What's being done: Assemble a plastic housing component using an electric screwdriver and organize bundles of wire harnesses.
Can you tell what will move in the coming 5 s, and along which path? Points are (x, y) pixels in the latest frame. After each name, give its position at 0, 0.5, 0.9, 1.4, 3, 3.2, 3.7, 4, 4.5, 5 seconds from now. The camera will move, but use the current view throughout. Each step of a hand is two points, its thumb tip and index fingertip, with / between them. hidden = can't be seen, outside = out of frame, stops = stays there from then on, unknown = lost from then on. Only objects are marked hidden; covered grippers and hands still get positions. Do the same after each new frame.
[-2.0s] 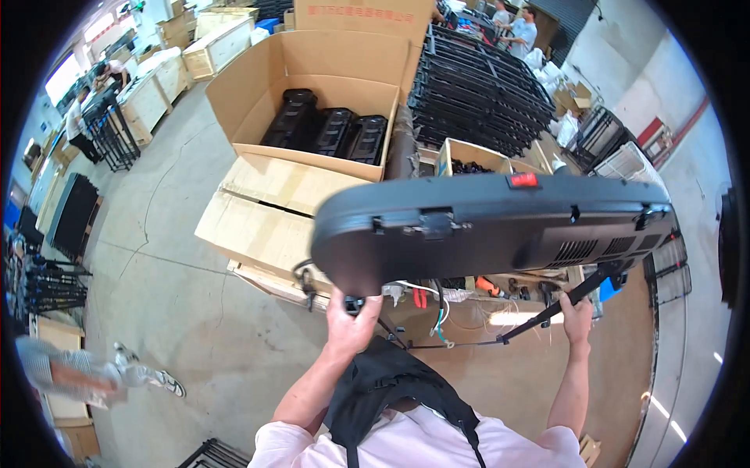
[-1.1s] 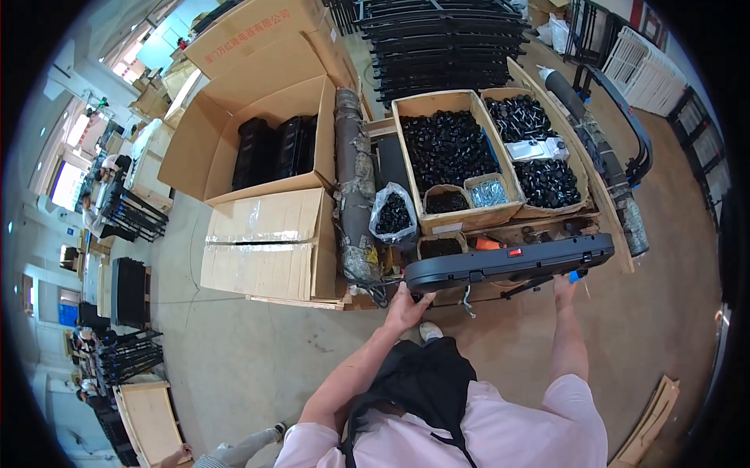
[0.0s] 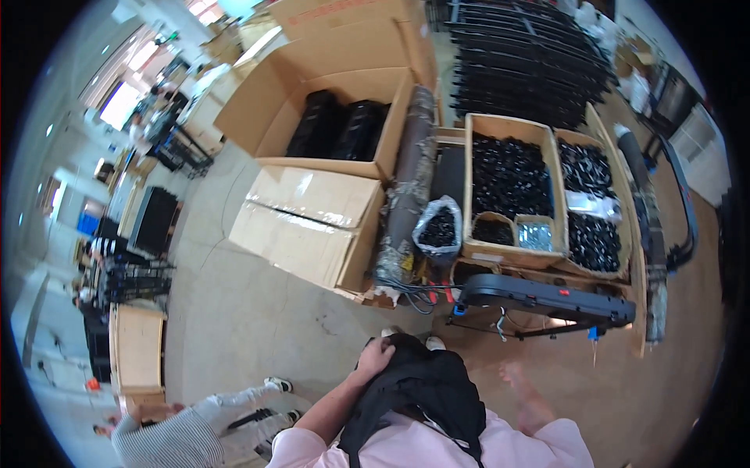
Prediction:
cardboard box of power cords: (307, 225) (307, 225) (307, 225) (309, 221) (307, 243) (314, 234) (305, 228) (296, 219) (293, 215) (316, 223)
tied bundle of black power cords: hidden hidden hidden hidden (307, 230) (307, 230) (307, 230) (307, 230) (307, 230) (322, 214)
left hand: (396, 349)/(389, 339) (426, 311)/(418, 300) (397, 337)/(392, 322) (311, 285)/(313, 277) (286, 311)/(275, 275) (293, 307)/(282, 276) (281, 231)/(274, 209) (259, 220)/(263, 196) (225, 207)/(219, 194) (325, 244)/(325, 221)
right hand: (501, 362)/(501, 360) (482, 339)/(481, 338) (460, 357)/(463, 350) (367, 265)/(377, 253) (330, 254)/(335, 252) (317, 245)/(323, 244) (315, 235)/(325, 232) (290, 263)/(298, 253) (300, 278)/(305, 274) (309, 273)/(312, 271)

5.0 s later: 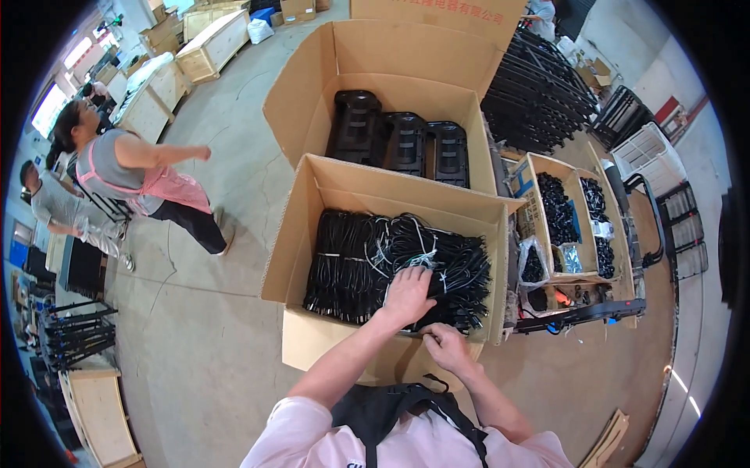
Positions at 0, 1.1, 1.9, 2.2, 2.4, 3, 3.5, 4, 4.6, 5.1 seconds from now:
tied bundle of black power cords: (424, 263) (363, 316) (350, 331) (336, 343) (337, 337) (342, 320) (324, 335) (299, 368) (240, 396) (227, 374)
tied bundle of black power cords: (439, 238) (439, 238) (428, 241) (425, 240) (425, 240) (428, 256) (331, 337) (289, 398) (237, 424) (208, 385)
tied bundle of black power cords: (361, 263) (361, 263) (361, 263) (361, 263) (361, 263) (361, 263) (361, 263) (361, 263) (361, 263) (348, 255)
left hand: (433, 299)/(429, 271) (352, 344)/(352, 322) (346, 345)/(361, 339) (332, 358)/(351, 345) (338, 351)/(356, 341) (331, 318)/(367, 310) (326, 357)/(360, 329) (287, 397)/(316, 362) (252, 405)/(270, 416) (224, 377)/(235, 367)
right hand: (427, 337)/(424, 333) (401, 361)/(400, 322) (429, 257)/(442, 230) (437, 258)/(442, 223) (440, 256)/(444, 231) (424, 287)/(436, 261) (347, 363)/(359, 307) (325, 442)/(293, 395) (370, 287)/(379, 271) (329, 279)/(353, 261)

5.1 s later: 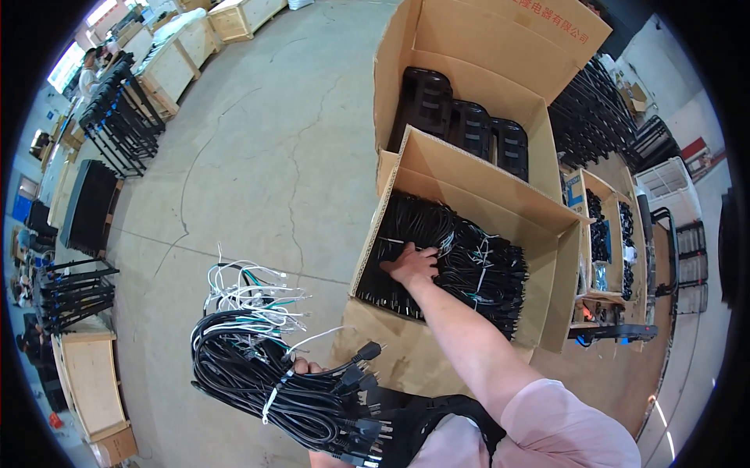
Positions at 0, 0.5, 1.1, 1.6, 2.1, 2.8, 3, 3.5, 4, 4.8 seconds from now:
cardboard box of power cords: (457, 257) (457, 257) (457, 257) (457, 257) (457, 257) (457, 257) (457, 257) (457, 257) (467, 273) (464, 283)
tied bundle of black power cords: (281, 374) (291, 362) (297, 360) (296, 361) (296, 357) (289, 356) (288, 352) (256, 330) (300, 299) (368, 277)
tied bundle of black power cords: (275, 400) (284, 382) (293, 384) (289, 387) (289, 379) (277, 372) (280, 368) (248, 354) (293, 321) (363, 295)
tied bundle of black power cords: (422, 246) (427, 247) (421, 247) (422, 243) (482, 242) (631, 289) (640, 294) (652, 307) (597, 332) (566, 338)
left hand: (276, 377)/(292, 367) (288, 366)/(309, 359) (282, 368)/(316, 358) (269, 390)/(316, 356) (268, 387)/(310, 349) (290, 361)/(305, 348) (287, 356)/(301, 342) (273, 319)/(284, 308) (317, 296)/(331, 268) (325, 303)/(369, 276)
right hand: (385, 266)/(411, 250) (394, 263)/(413, 251) (394, 263)/(410, 250) (408, 254)/(421, 241) (523, 258)/(514, 255) (637, 326)/(633, 303) (645, 335)/(643, 314) (654, 344)/(656, 322) (601, 364)/(598, 351) (580, 360)/(581, 339)

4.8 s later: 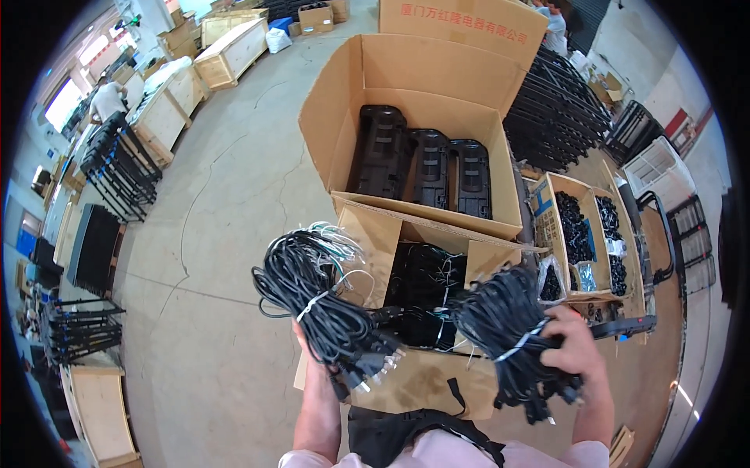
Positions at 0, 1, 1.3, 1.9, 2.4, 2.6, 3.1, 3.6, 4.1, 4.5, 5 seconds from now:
cardboard box of power cords: (422, 298) (404, 318) (407, 315) (436, 294) (422, 291) stops
tied bundle of black power cords: (326, 298) (313, 438) (325, 427) (370, 348) (414, 322) (417, 314) (423, 299) (423, 298) (431, 305) (439, 283) (433, 307)
tied bundle of black power cords: (312, 310) (308, 442) (318, 426) (364, 322) (402, 294) (410, 287) (421, 272) (424, 276) (478, 254) (509, 204) (444, 267)
tied bundle of black power cords: (518, 337) (476, 252) (451, 271) (447, 219) (424, 240) (423, 236) (436, 231) (455, 238) stops
left hand: (289, 322)/(328, 298) (298, 459)/(313, 421) (310, 443)/(329, 399) (349, 342)/(373, 318) (392, 313)/(408, 298) (410, 305)/(408, 296) (426, 290)/(414, 286) (431, 304)/(419, 297) (435, 315)/(432, 313) (428, 299)/(423, 297) (429, 306)/(435, 325)
right hand: (546, 358)/(545, 338) (502, 259)/(493, 246) (478, 272)/(466, 260) (480, 221)/(467, 207) (452, 265)/(447, 253) (456, 262)/(450, 249) (465, 252)/(460, 243) (444, 299)/(437, 258) (509, 250)/(491, 222) (541, 223)/(534, 187) (457, 288)/(451, 261)

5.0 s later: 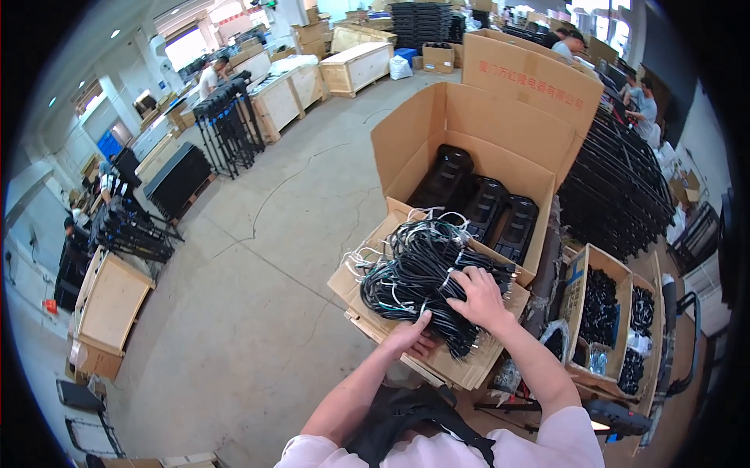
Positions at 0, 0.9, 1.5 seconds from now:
black plastic console housing on metal frame: (609, 413) (609, 413) (582, 412)
left hand: (428, 313)/(430, 338) (470, 416)/(470, 411) (548, 424)/(549, 392)
right hand: (454, 301)/(454, 274) (493, 461)/(494, 460) (601, 439)/(609, 432)

